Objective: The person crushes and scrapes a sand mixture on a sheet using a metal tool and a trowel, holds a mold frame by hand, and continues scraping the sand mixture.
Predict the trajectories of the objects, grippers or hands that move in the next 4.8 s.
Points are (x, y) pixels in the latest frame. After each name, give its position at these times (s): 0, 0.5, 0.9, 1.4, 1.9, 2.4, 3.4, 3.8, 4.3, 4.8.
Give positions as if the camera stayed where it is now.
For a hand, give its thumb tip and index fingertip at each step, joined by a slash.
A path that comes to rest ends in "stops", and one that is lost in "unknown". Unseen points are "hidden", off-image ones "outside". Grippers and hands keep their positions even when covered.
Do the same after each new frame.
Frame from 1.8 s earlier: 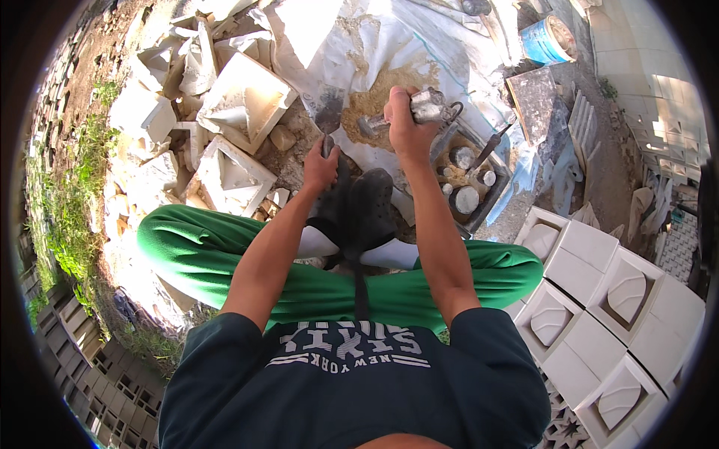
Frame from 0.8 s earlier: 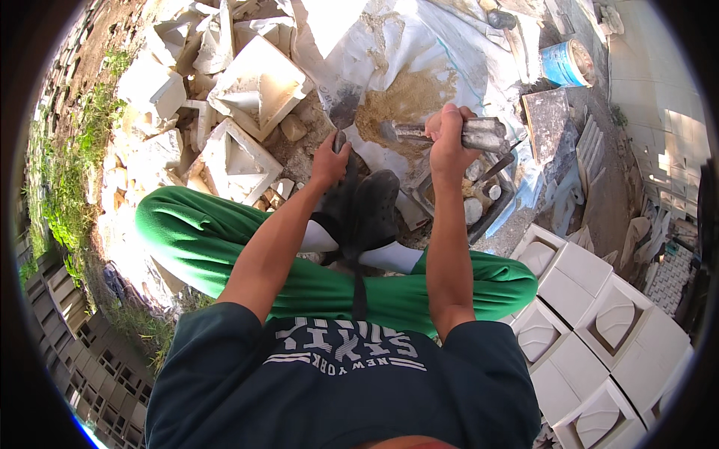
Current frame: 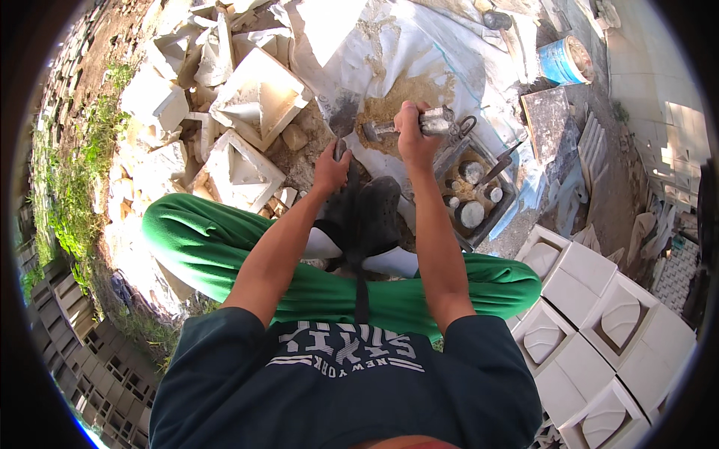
metal tamper with a flat head: (408, 126) (405, 129) (406, 128) (414, 112) (408, 112) (414, 113) (376, 118) (367, 101) (365, 85) (372, 90)
small dark trowel: (342, 127) (340, 124) (343, 126) (341, 128) (340, 125) (337, 123) (314, 126) stops
left hand: (350, 150)/(339, 138) (349, 152)/(338, 140) (352, 151)/(340, 139) (351, 152)/(340, 140) (349, 151)/(338, 140) (346, 149)/(334, 136) (398, 91)/(387, 102) (388, 83)/(376, 102) (390, 78)/(377, 96) (394, 78)/(381, 96)
right hand: (409, 100)/(411, 123) (402, 113)/(407, 134) (408, 110)/(405, 130) (419, 90)/(418, 109) (408, 90)/(409, 107) (411, 88)/(410, 102) (418, 171)/(438, 154) (421, 184)/(444, 167) stops

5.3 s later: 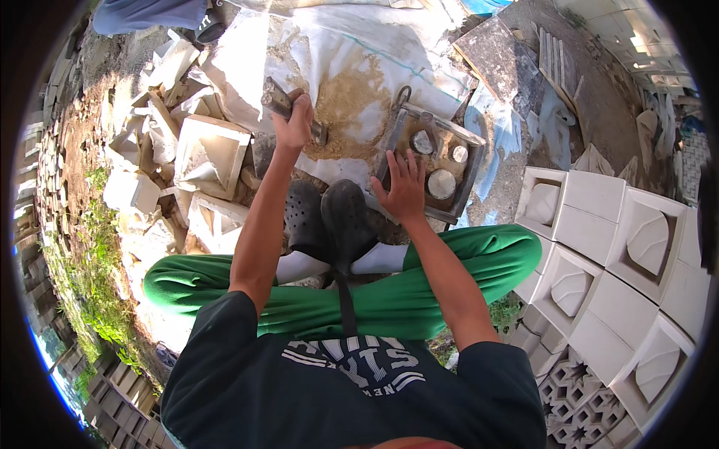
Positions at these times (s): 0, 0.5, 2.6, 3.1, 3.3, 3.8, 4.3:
metal tamper with a flat head: (294, 116) (283, 110) (283, 115) (280, 128) (285, 122) (268, 130) (282, 132)
left hand: (304, 94)/(302, 111) (295, 91)/(292, 110) (290, 98)/(285, 117) (290, 106)/(286, 125) (288, 101)/(285, 120) (274, 103)/(271, 125) (284, 109)/(281, 127)

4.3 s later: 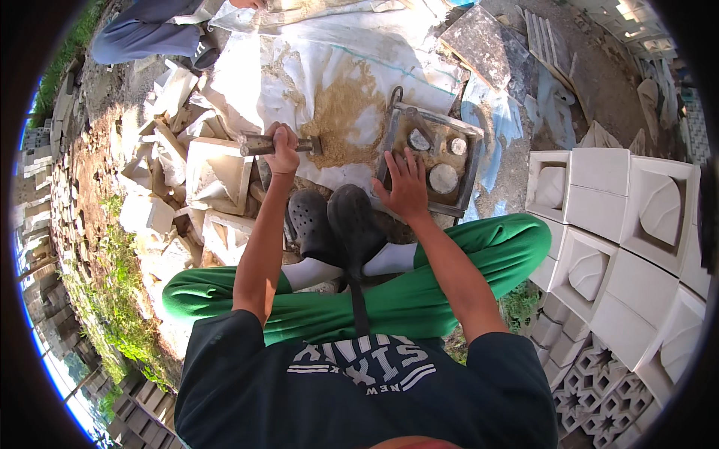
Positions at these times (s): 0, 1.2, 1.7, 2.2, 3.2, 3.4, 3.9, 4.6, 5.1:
metal tamper with a flat head: (281, 145) (298, 116) (263, 119) (259, 136) (300, 119) (292, 123) (282, 130) stops
left hand: (281, 124)/(280, 141) (305, 97)/(303, 113) (267, 94)/(265, 116) (261, 116)/(261, 135) (310, 102)/(304, 119) (303, 101)/(298, 118) (286, 114)/(282, 129) (276, 109)/(274, 127) (277, 116)/(275, 133)

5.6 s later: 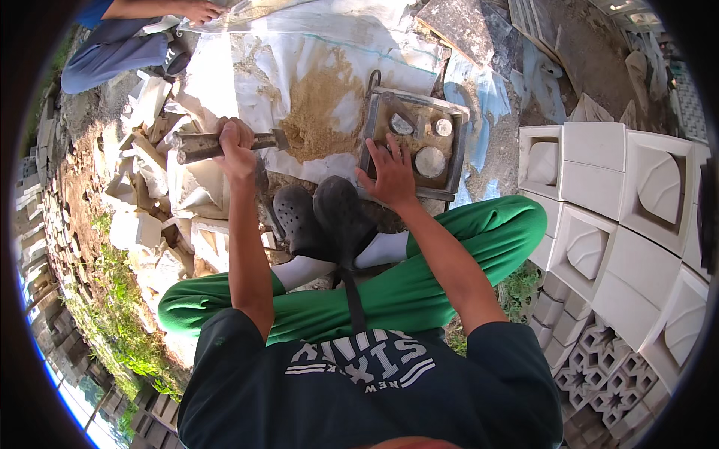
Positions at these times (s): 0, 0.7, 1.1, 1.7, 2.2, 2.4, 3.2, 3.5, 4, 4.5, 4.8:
metal tamper with a flat head: (233, 144) (259, 127) (264, 123) (238, 134) (228, 145) (248, 126) (251, 130) (238, 134) (252, 130) (251, 136) (242, 138)
left hand: (231, 122)/(233, 141) (265, 111)/(264, 127) (270, 104)/(267, 121) (241, 109)/(239, 132) (228, 122)/(228, 144) (251, 108)/(248, 126) (253, 111)/(251, 126) (243, 111)/(242, 131) (253, 111)/(252, 127) (246, 116)/(247, 135) (238, 114)/(239, 134)

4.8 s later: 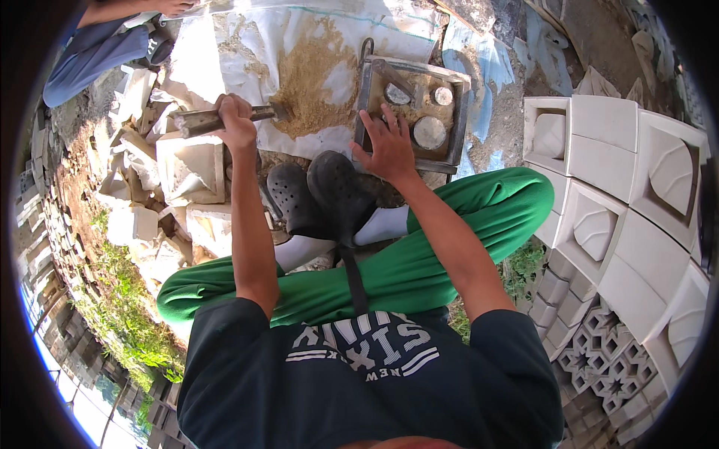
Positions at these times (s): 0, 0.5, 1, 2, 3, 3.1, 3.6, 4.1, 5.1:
metal tamper with a flat head: (233, 117) (242, 107) (249, 99) (231, 111) (232, 111) (223, 116) (212, 120) (210, 125) (257, 111)
left hand: (227, 93)/(229, 113) (244, 85)/(242, 103) (251, 81)/(251, 99) (239, 91)/(241, 111) (230, 87)/(235, 109) (220, 90)/(225, 115) (212, 94)/(216, 117) (206, 104)/(213, 124) (254, 90)/(254, 109)

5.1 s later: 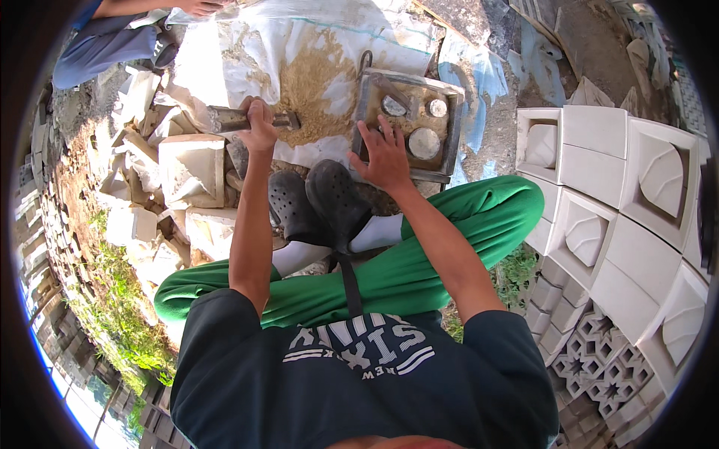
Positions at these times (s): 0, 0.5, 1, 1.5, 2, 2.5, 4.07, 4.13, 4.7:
metal tamper with a flat head: (256, 120) (253, 114) (242, 116) (246, 120) (258, 123) (235, 132) (246, 114) (237, 121) (231, 128)
left hand: (254, 100)/(254, 118) (252, 97)/(252, 115) (241, 95)/(239, 116) (253, 97)/(251, 117) (262, 102)/(260, 119) (238, 110)/(241, 130) (245, 92)/(243, 111) (235, 99)/(235, 120) (237, 103)/(238, 122)

